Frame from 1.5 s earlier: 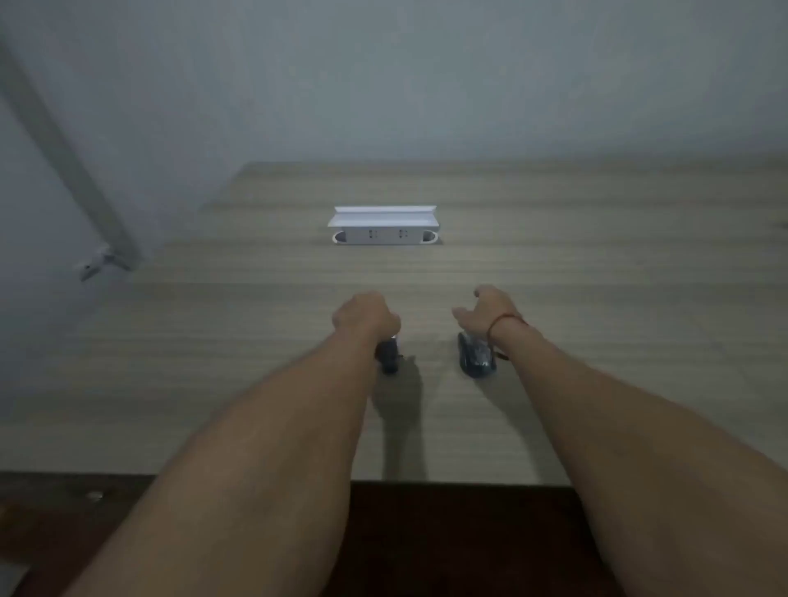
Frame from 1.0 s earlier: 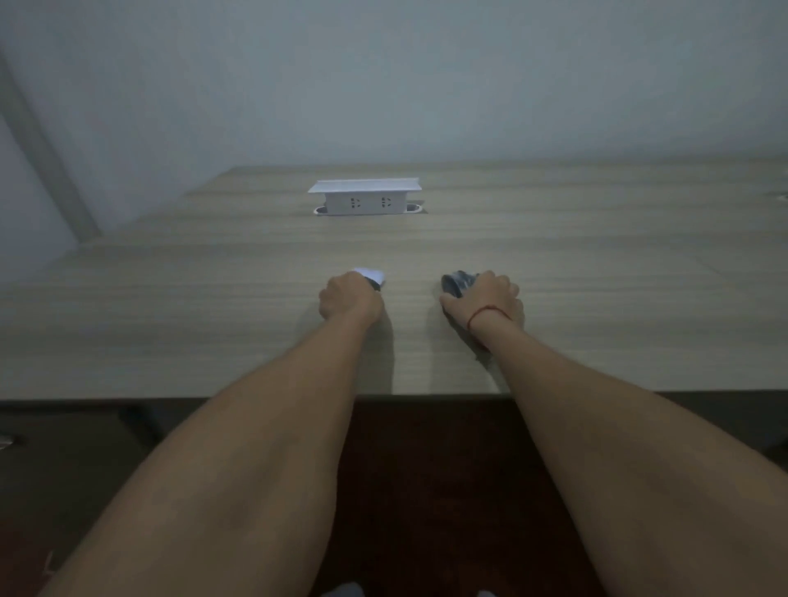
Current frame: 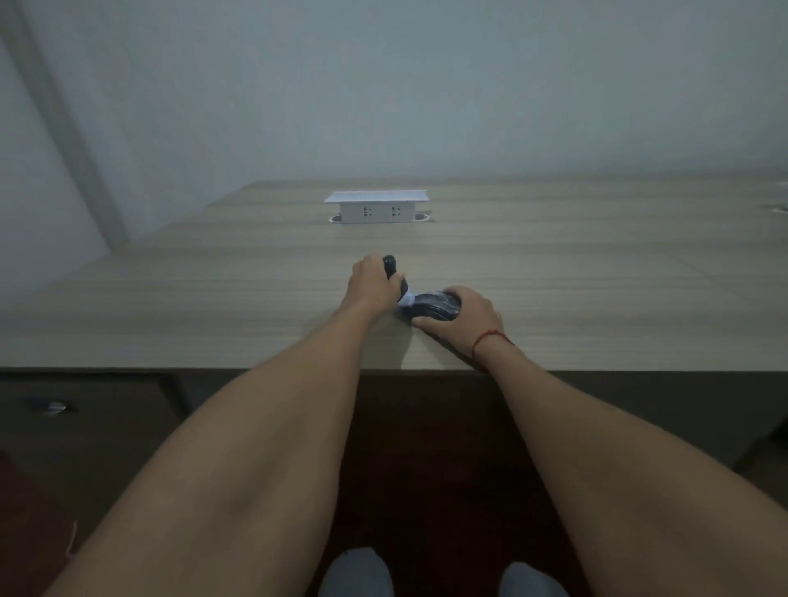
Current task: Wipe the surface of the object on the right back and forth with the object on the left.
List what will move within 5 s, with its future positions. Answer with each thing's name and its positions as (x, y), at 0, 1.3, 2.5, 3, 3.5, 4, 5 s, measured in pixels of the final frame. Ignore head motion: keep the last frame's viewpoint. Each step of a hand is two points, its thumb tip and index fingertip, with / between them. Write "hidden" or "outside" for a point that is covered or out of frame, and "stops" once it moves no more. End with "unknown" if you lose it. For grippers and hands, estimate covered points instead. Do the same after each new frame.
black brush with white bristles: (398, 282) (410, 280) (390, 288) (398, 284) (391, 287) (401, 284) (419, 271)
left hand: (399, 269)/(385, 273) (408, 267)/(397, 268) (391, 270)/(379, 276) (398, 269)/(391, 275) (393, 272)/(383, 279) (401, 270)/(391, 278) (421, 259)/(411, 264)
right hand: (407, 320)/(436, 299) (414, 321)/(436, 299) (421, 292)/(464, 281) (421, 292)/(451, 286) (415, 307)/(454, 291) (403, 320)/(453, 293) (414, 318)/(441, 294)

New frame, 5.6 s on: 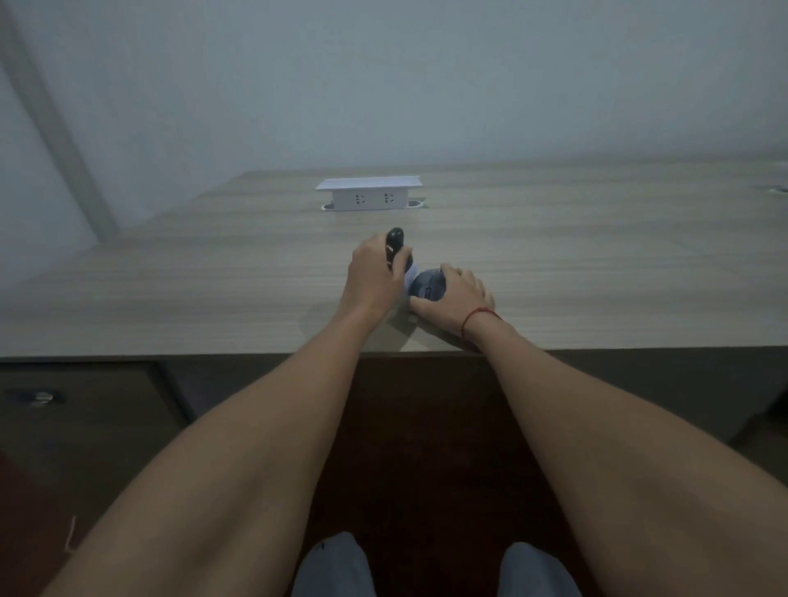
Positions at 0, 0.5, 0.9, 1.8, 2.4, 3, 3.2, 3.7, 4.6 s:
black brush with white bristles: (401, 256) (411, 256) (396, 271) (396, 264) (395, 257) (386, 252) (385, 264) (381, 252) (393, 254)
left hand: (405, 244)/(398, 249) (417, 246)/(406, 248) (403, 257)/(392, 258) (403, 255)/(389, 257) (398, 243)/(385, 249) (389, 242)/(380, 246) (387, 252)/(374, 252) (385, 237)/(377, 245) (395, 237)/(389, 250)
right hand: (402, 299)/(440, 268) (406, 301)/(433, 282) (401, 295)/(435, 280) (404, 298)/(432, 282) (411, 308)/(432, 273) (418, 308)/(431, 270) (424, 309)/(436, 270) (411, 289)/(437, 268) (401, 302)/(433, 283)

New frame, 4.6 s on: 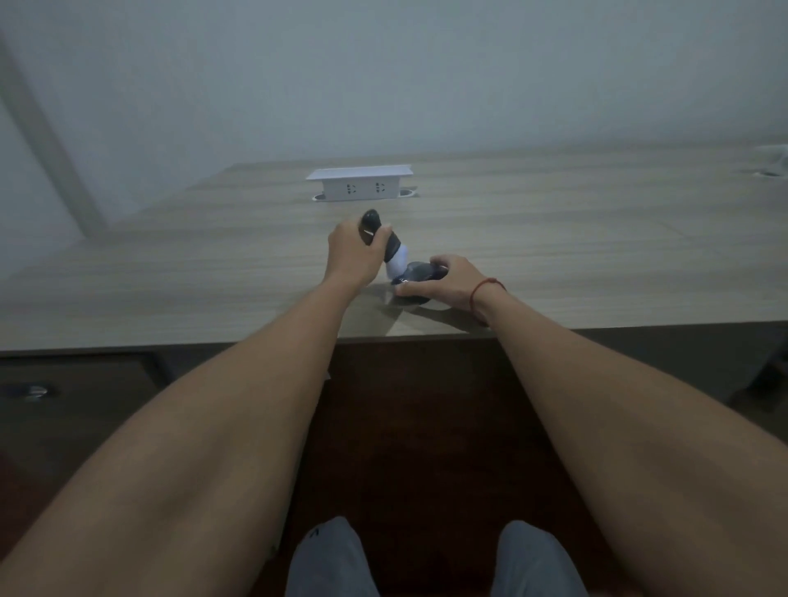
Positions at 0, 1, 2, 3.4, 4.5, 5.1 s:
black brush with white bristles: (385, 241) (399, 237) (406, 251) (410, 243) (400, 246) (385, 262)
left hand: (387, 225)/(381, 238) (401, 222)/(395, 235) (412, 249)/(395, 249) (422, 233)/(404, 240) (407, 236)/(392, 231) (390, 254)/(381, 260)
right hand: (394, 288)/(425, 270) (403, 294)/(435, 253) (411, 295)/(417, 273) (399, 291)/(423, 272) (397, 296)/(425, 266) (414, 268)/(424, 263)

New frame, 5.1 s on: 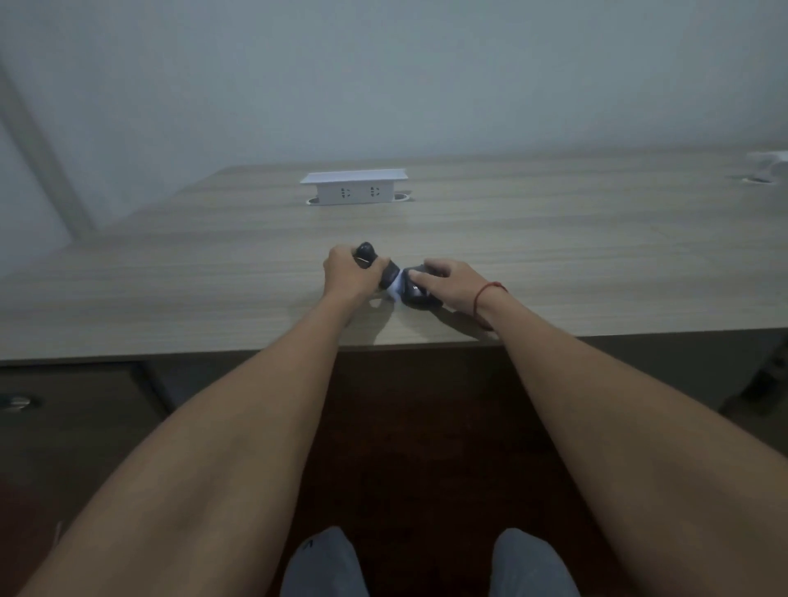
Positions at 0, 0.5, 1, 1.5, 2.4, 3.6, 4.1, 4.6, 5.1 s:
black brush with white bristles: (380, 267) (385, 265) (380, 253) (379, 273) (390, 240) (388, 251) (374, 256) (387, 255) (373, 264)
left hand: (386, 259)/(377, 265) (389, 255)/(380, 258) (383, 239)/(371, 245) (388, 260)/(375, 264) (398, 230)/(384, 236) (393, 245)/(375, 242) (377, 246)/(363, 244) (391, 246)/(375, 248) (375, 252)/(358, 250)
right hand: (410, 274)/(420, 269) (406, 272)/(420, 264) (428, 268)/(416, 282) (424, 269)/(434, 258) (407, 307)/(423, 265) (411, 308)/(425, 269) (404, 299)/(428, 268) (407, 278)/(425, 276) (401, 286)/(433, 272)

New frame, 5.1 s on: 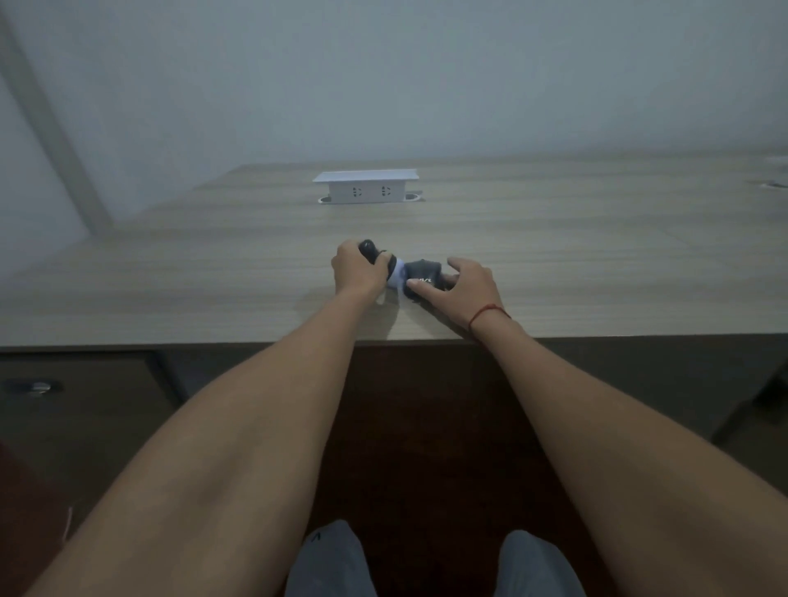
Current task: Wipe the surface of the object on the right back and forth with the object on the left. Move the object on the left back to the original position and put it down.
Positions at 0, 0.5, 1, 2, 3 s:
black brush with white bristles: (383, 262) (387, 260) (385, 265) (361, 277) (381, 254)
black computer mouse: (424, 278) (425, 277) (425, 276) (425, 276) (444, 251)
left hand: (384, 250)/(368, 248) (392, 255)/(379, 260) (393, 254)/(381, 259) (375, 272)/(349, 282) (401, 251)/(379, 232)
right hand: (410, 283)/(442, 271) (407, 285)/(426, 277) (410, 286)/(429, 277) (407, 285)/(430, 282) (428, 255)/(450, 237)

